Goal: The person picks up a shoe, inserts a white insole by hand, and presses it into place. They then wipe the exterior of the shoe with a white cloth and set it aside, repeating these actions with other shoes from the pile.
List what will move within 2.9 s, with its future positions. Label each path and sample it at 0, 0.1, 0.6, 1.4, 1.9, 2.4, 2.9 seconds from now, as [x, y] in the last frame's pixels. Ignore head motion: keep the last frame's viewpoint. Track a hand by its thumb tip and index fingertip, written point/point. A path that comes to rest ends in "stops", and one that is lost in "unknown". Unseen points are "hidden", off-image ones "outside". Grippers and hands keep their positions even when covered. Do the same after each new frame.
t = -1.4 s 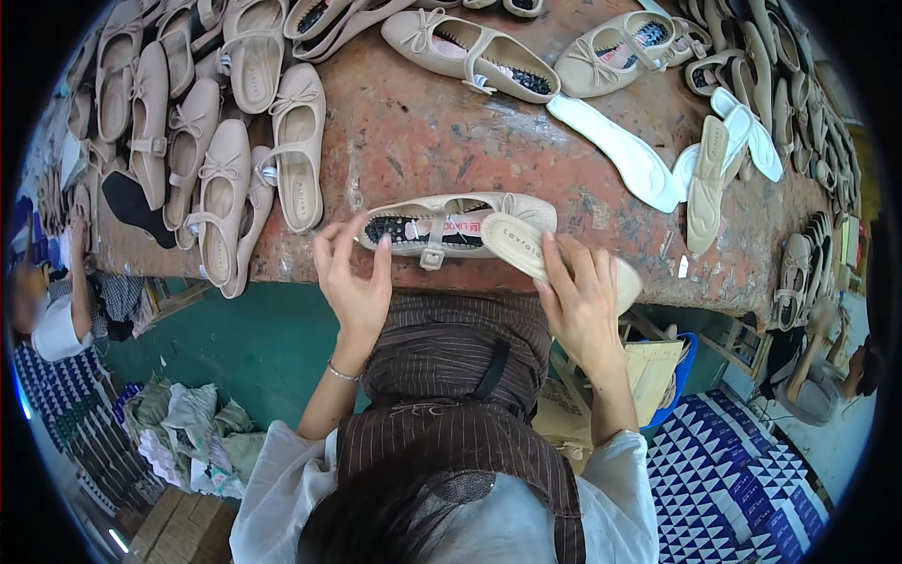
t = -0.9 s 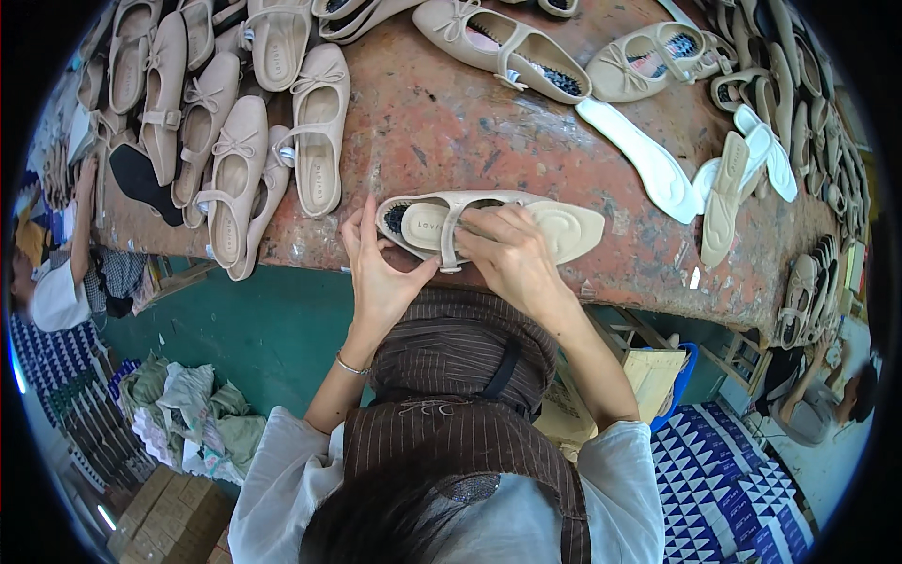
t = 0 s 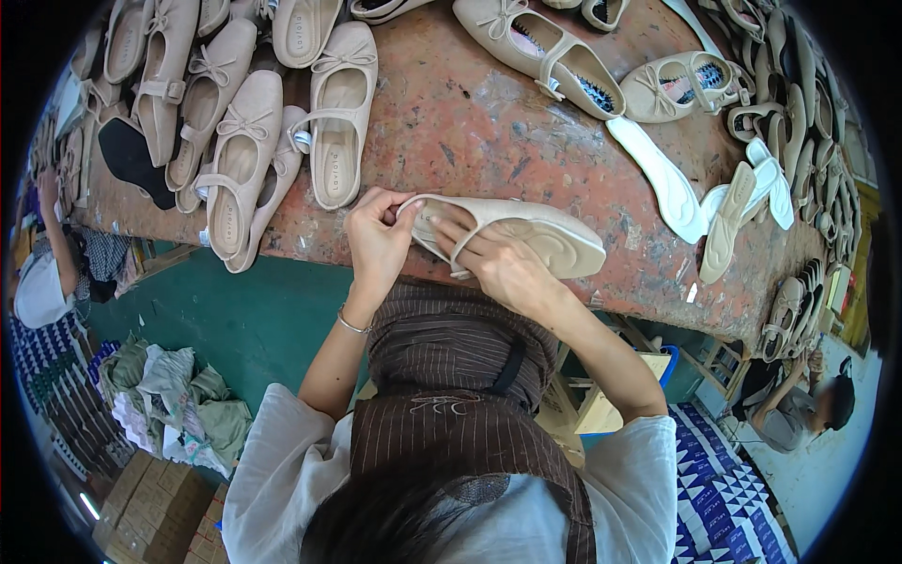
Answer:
beige flat shoe with bow and strap: [490, 233] [490, 232] [504, 188] [514, 172] [521, 171] [515, 156] hidden
beige cushioned insole: [514, 240] [514, 239] [511, 178] hidden hidden hidden hidden
left hand: [417, 204]/[410, 196] [415, 201]/[411, 196] [453, 245]/[440, 250] [504, 284]/[509, 252] [500, 282]/[507, 253] [507, 260]/[503, 244] unknown
right hand: [470, 261]/[451, 243] [469, 263]/[449, 242] [552, 188]/[564, 146] [512, 184]/[514, 160] [511, 172]/[519, 154] [500, 176]/[499, 168] [635, 193]/[643, 169]

